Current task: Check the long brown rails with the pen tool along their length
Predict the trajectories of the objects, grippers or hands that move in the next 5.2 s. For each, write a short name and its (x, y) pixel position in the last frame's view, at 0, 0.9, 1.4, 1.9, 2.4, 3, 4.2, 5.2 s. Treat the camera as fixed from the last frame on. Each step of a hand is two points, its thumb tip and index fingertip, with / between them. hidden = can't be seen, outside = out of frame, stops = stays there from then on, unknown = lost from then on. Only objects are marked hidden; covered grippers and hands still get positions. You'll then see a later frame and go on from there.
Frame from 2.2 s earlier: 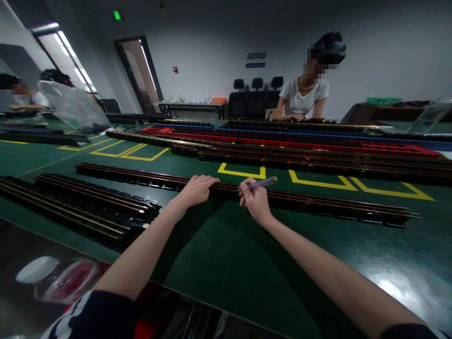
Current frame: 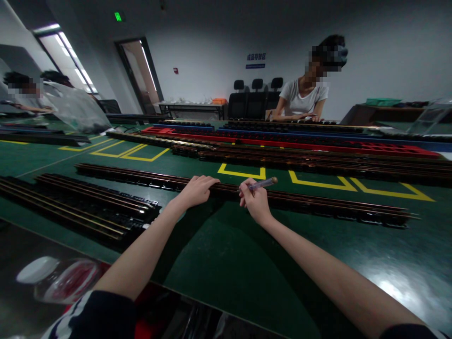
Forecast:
left hand: (206, 188)/(219, 182) (208, 191)/(220, 183) (209, 191)/(220, 182) (209, 191)/(219, 183) (209, 191)/(220, 182) (211, 192)/(220, 182) (209, 191)/(220, 182) (219, 191)/(218, 184)

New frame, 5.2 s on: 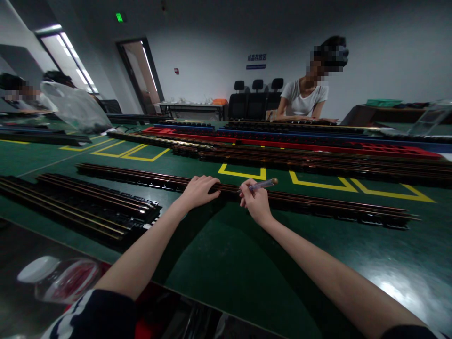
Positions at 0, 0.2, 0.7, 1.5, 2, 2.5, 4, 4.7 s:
long brown rail bundle: (223, 190) (223, 190) (217, 188) (208, 188) stops
left hand: (219, 191)/(219, 185) (219, 190)/(221, 183) (213, 188)/(225, 183) (207, 188)/(221, 183) (208, 188)/(221, 183) (208, 189)/(221, 183) (220, 193)/(220, 184) (220, 191)/(221, 184)

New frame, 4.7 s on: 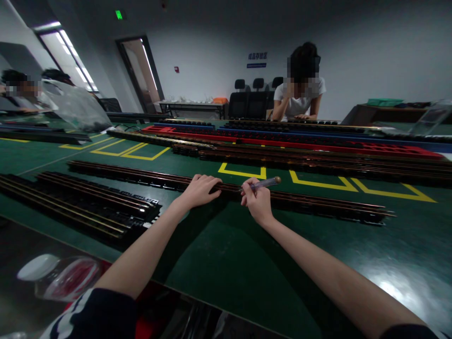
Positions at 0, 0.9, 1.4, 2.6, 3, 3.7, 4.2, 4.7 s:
long brown rail bundle: (208, 186) (195, 185) (195, 185) (195, 185) (195, 185) (195, 185) (188, 184) (181, 183)
left hand: (220, 190)/(221, 184) (207, 187)/(223, 183) (209, 189)/(221, 183) (222, 193)/(220, 184) (221, 193)/(221, 184) (221, 191)/(220, 184) (215, 188)/(219, 182) (207, 186)/(221, 181)

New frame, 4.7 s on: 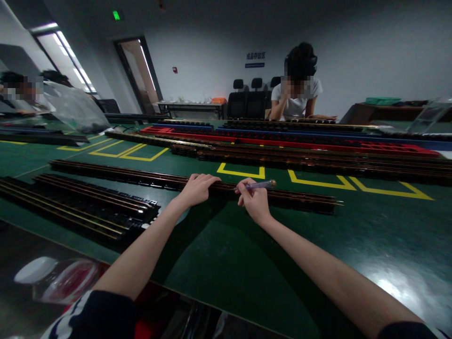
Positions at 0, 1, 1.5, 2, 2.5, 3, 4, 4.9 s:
long brown rail bundle: (179, 184) (178, 183) (178, 184) (178, 184) (178, 184) (178, 184) (178, 183) (165, 182)
left hand: (206, 186)/(220, 181) (206, 188)/(219, 181) (217, 192)/(219, 183) (218, 192)/(219, 184) (218, 191)/(218, 183) (218, 191)/(218, 183) (218, 191)/(219, 183) (204, 186)/(218, 181)

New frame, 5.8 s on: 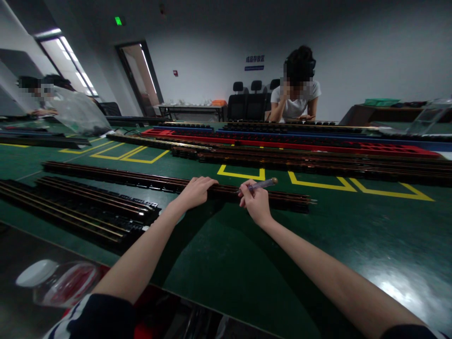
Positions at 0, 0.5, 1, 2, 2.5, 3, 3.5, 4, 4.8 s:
left hand: (205, 189)/(218, 184) (210, 193)/(219, 185) (217, 194)/(218, 185) stops

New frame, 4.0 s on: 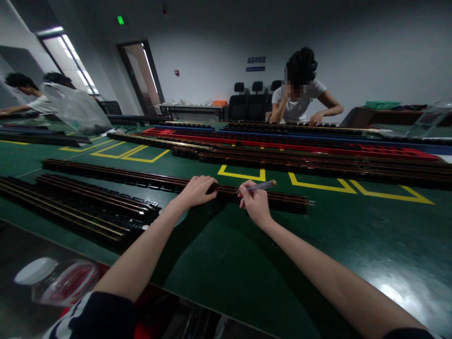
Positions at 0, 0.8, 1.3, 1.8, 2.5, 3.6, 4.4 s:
long brown rail bundle: (164, 183) (165, 182) (157, 182) (165, 183) (177, 184) (191, 188) (184, 185)
purple-grey pen tool: (258, 187) (261, 186) (268, 191) (272, 195) (281, 193) (303, 200) (304, 200)
left hand: (216, 191)/(216, 186) (217, 192)/(222, 187) (220, 194)/(223, 186) (229, 196)/(227, 185) (233, 195)/(229, 186) (252, 199)/(245, 188) (251, 199)/(246, 189)
right hand: (240, 185)/(240, 193) (242, 184)/(242, 194) (247, 188)/(247, 194) (252, 192)/(250, 195) (262, 188)/(259, 196) (280, 196)/(277, 199) (279, 198)/(277, 200)

